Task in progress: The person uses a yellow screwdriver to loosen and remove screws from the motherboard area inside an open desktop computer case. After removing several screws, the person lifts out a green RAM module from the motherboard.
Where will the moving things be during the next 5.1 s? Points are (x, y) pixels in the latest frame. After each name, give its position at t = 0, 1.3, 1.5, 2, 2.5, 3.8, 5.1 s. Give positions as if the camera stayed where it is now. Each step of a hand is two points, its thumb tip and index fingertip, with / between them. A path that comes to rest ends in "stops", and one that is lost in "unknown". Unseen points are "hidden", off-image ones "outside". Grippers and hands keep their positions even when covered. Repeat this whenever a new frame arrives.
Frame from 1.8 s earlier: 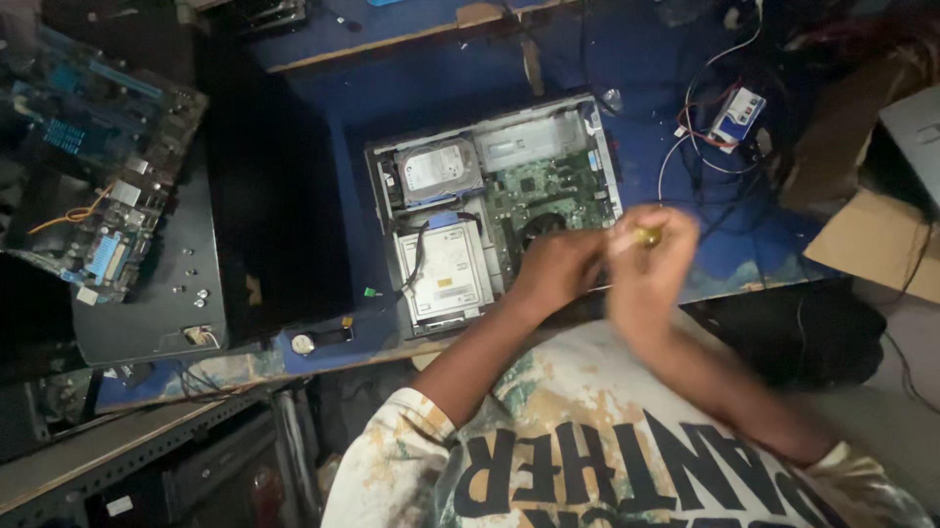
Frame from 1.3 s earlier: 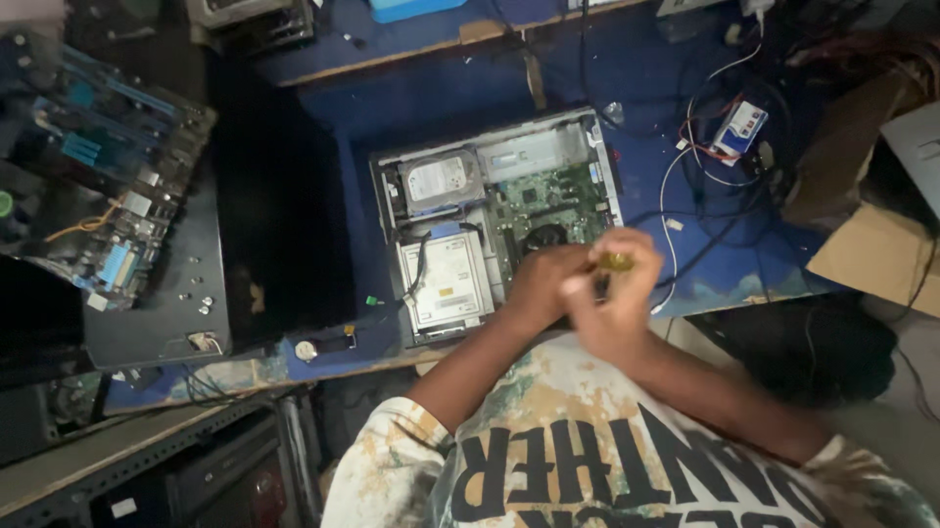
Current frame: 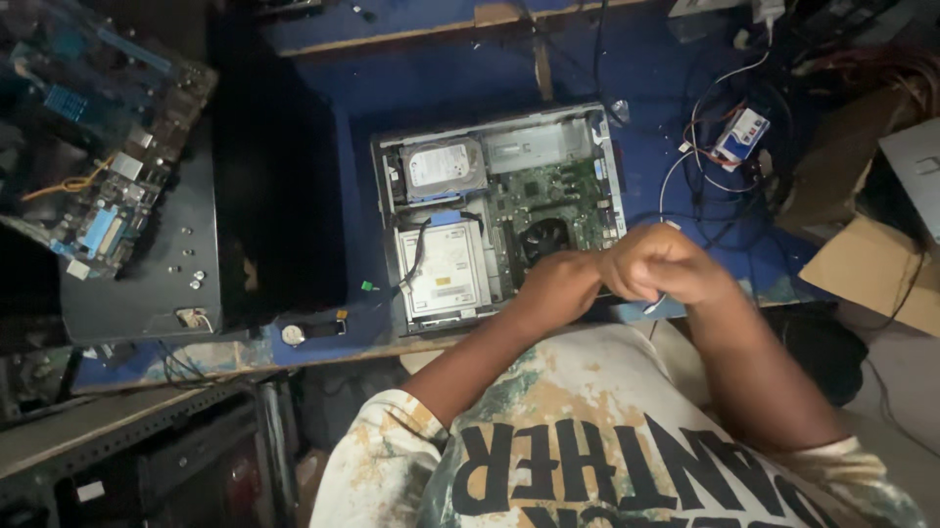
yellow-handled screwdriver: hidden (630, 273) (632, 273) (636, 271) (550, 188) hidden (556, 200)
left hand: (604, 282)/(616, 271) (595, 276)/(597, 262) (587, 268)/(609, 253) (588, 266)/(596, 259) (549, 204)/(558, 195) (536, 218)/(544, 200) (546, 224)/(545, 214)
right hand: (634, 274)/(654, 302) (585, 290)/(618, 262) (636, 247)/(630, 285) (629, 278)/(607, 269) (622, 142)/(608, 184) (514, 172)/(548, 198) (516, 189)/(538, 197)

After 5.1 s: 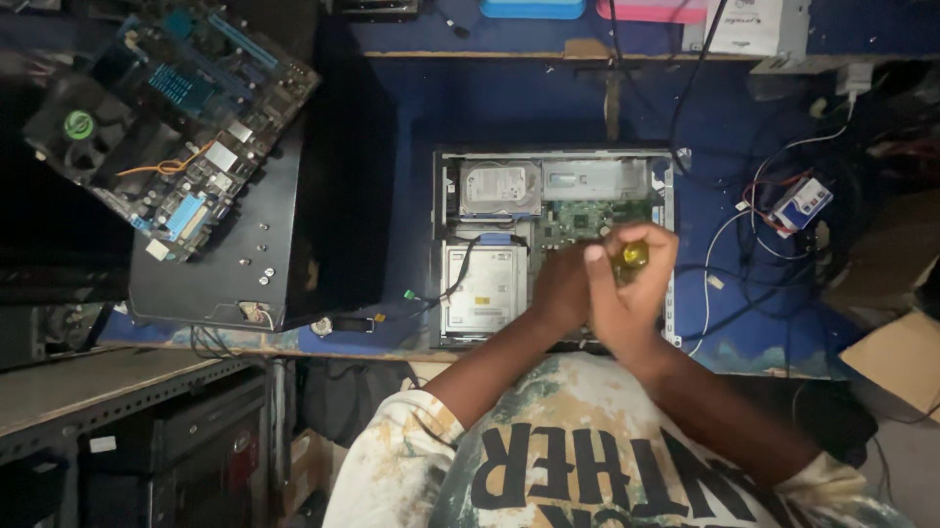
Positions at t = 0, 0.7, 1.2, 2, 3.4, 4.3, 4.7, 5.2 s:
yellow-handled screwdriver: (632, 257) hidden hidden (615, 264) (614, 253) (625, 251) (613, 256) (608, 253)
left hand: (609, 272)/(609, 262) (603, 272)/(608, 256) (605, 278)/(622, 262) (602, 276)/(599, 264) (593, 278)/(592, 268) (600, 270)/(599, 257) (598, 268)/(593, 259) (593, 265)/(588, 261)
right hand: (605, 248)/(620, 255) (619, 236)/(631, 268) (626, 273)/(652, 286) (573, 253)/(603, 252) (578, 265)/(605, 254) (595, 257)/(614, 248) (636, 241)/(611, 259) (616, 245)/(606, 251)

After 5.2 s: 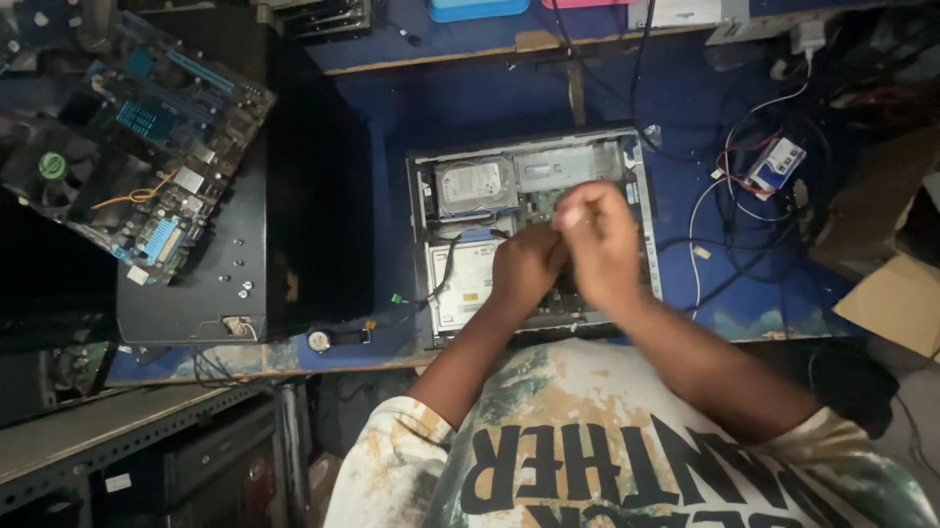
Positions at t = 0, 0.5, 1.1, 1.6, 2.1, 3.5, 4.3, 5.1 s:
yellow-handled screwdriver: (572, 228) (568, 226) (570, 235) (572, 243) hidden (604, 294) hidden hidden
left hand: (565, 244)/(560, 241) (564, 252)/(561, 239) (570, 248)/(569, 237) (569, 257)/(572, 238) (573, 254)/(578, 241) (586, 306)/(578, 295) (587, 317)/(587, 306) (574, 307)/(579, 296)
right hand: (569, 215)/(565, 224) (540, 236)/(565, 214) (580, 256)/(571, 229) (575, 266)/(565, 222) (594, 260)/(576, 233) (594, 330)/(589, 295) (575, 299)/(599, 327) (574, 298)/(582, 318)

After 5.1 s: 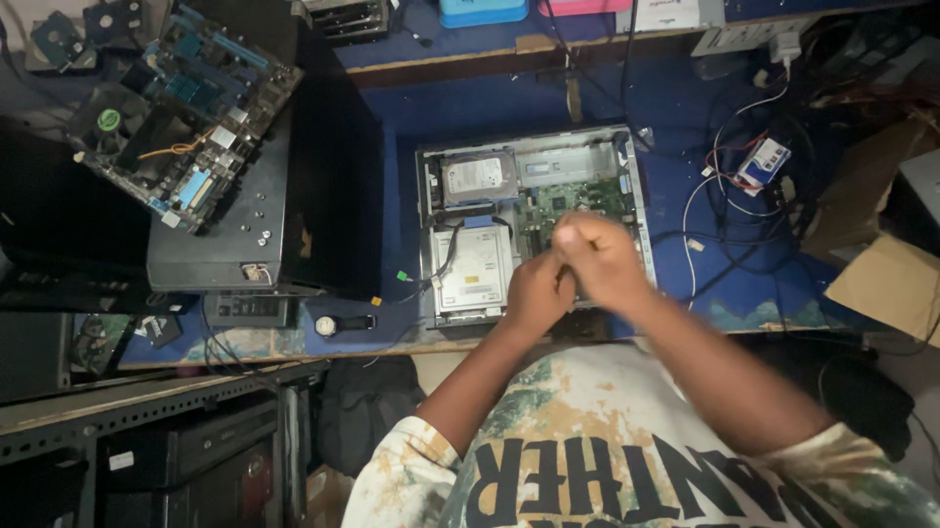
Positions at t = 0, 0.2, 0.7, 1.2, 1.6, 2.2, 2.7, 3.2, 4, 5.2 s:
yellow-handled screwdriver: hidden (591, 253) (578, 242) (573, 243) (580, 252) (589, 264) (592, 257) (577, 275) hidden hidden
left hand: (568, 268)/(572, 257) (578, 274)/(580, 259) (572, 267)/(571, 242) (574, 270)/(572, 255) (572, 265)/(568, 260) (576, 272)/(570, 265) (578, 273)/(573, 267) (579, 279)/(573, 271) (584, 282)/(587, 275) (577, 271)/(574, 255)
right hand: (560, 223)/(569, 250) (544, 255)/(577, 245) (540, 247)/(565, 243) (553, 258)/(572, 239) (574, 226)/(580, 246) (584, 260)/(593, 256) (583, 251)/(604, 250) (579, 267)/(586, 267) (576, 247)/(603, 275) (577, 254)/(587, 248)

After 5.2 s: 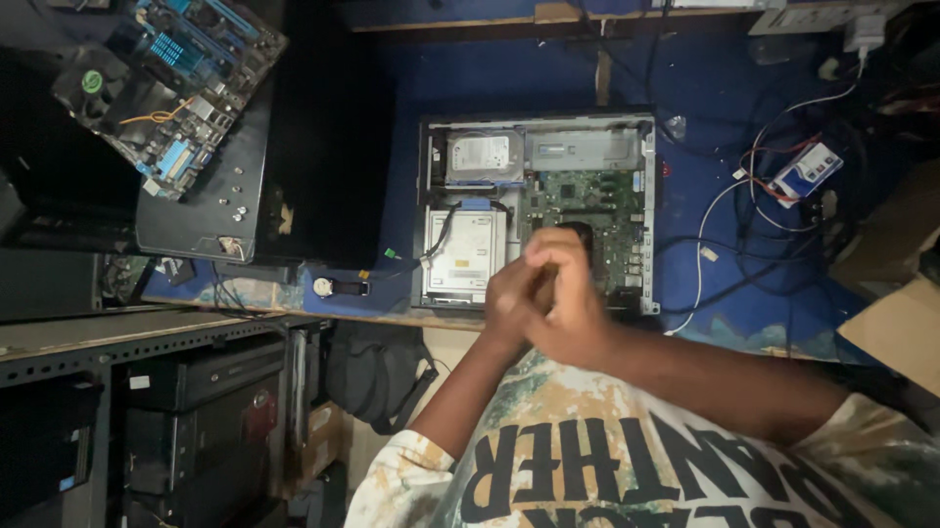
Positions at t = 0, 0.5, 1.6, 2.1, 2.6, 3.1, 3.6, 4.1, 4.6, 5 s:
yellow-handled screwdriver: hidden (544, 261) (598, 251) (669, 184) (648, 189) (653, 191) hidden hidden hidden (548, 230)
left hand: (550, 282)/(549, 265) (552, 272)/(545, 262) (579, 261)/(570, 237) (635, 211)/(639, 189) (619, 211)/(620, 194) (622, 214)/(620, 202) (618, 232)/(618, 208) (619, 215)/(625, 205) (623, 228)/(619, 212) (598, 209)/(598, 204)
right hand: (522, 285)/(541, 274) (518, 277)/(535, 270) (570, 254)/(585, 236) (644, 181)/(647, 171) (628, 185)/(630, 176) (633, 186)/(633, 177) (610, 208)/(612, 229) (629, 202)/(640, 189) (643, 236)/(621, 193) (658, 196)/(653, 169)

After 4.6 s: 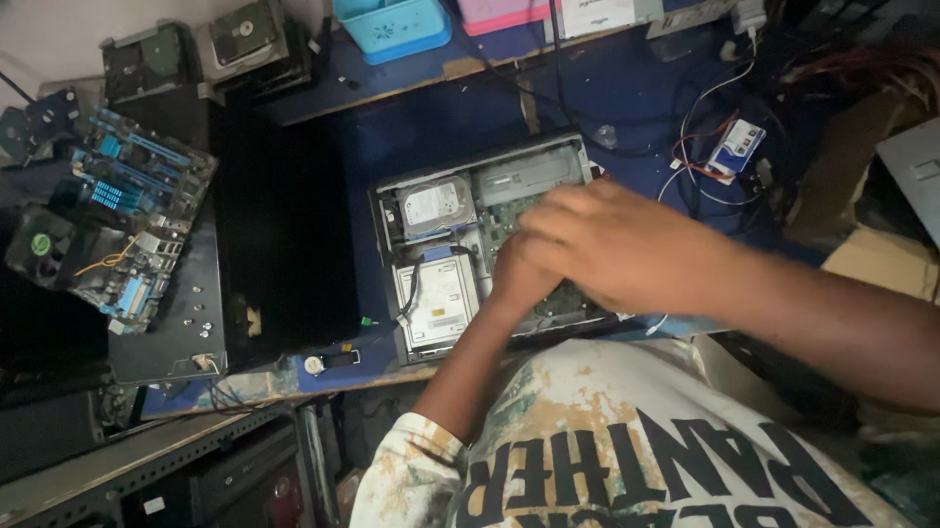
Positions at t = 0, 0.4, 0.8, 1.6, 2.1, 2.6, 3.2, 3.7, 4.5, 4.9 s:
yellow-handled screwdriver: hidden (495, 277) (384, 390) (475, 317) (592, 290) (589, 299) (582, 299) (569, 301) (553, 297) (591, 237)
left hand: (569, 252)/(563, 238) (535, 247)/(535, 242) (406, 330)/(412, 330) (510, 302)/(513, 298) (574, 304)/(586, 278) (566, 307)/(577, 291) (566, 304)/(566, 289) (562, 308)/(576, 292) (567, 302)/(573, 285) (578, 252)/(579, 238)
right hand: (568, 277)/(536, 245) (586, 223)/(575, 200) (535, 306)/(510, 246) (515, 334)/(498, 273) (578, 308)/(575, 278) (575, 315)/(574, 284) (551, 323)/(560, 294) (575, 344)/(547, 306) (534, 324)/(543, 287) (574, 258)/(586, 217)

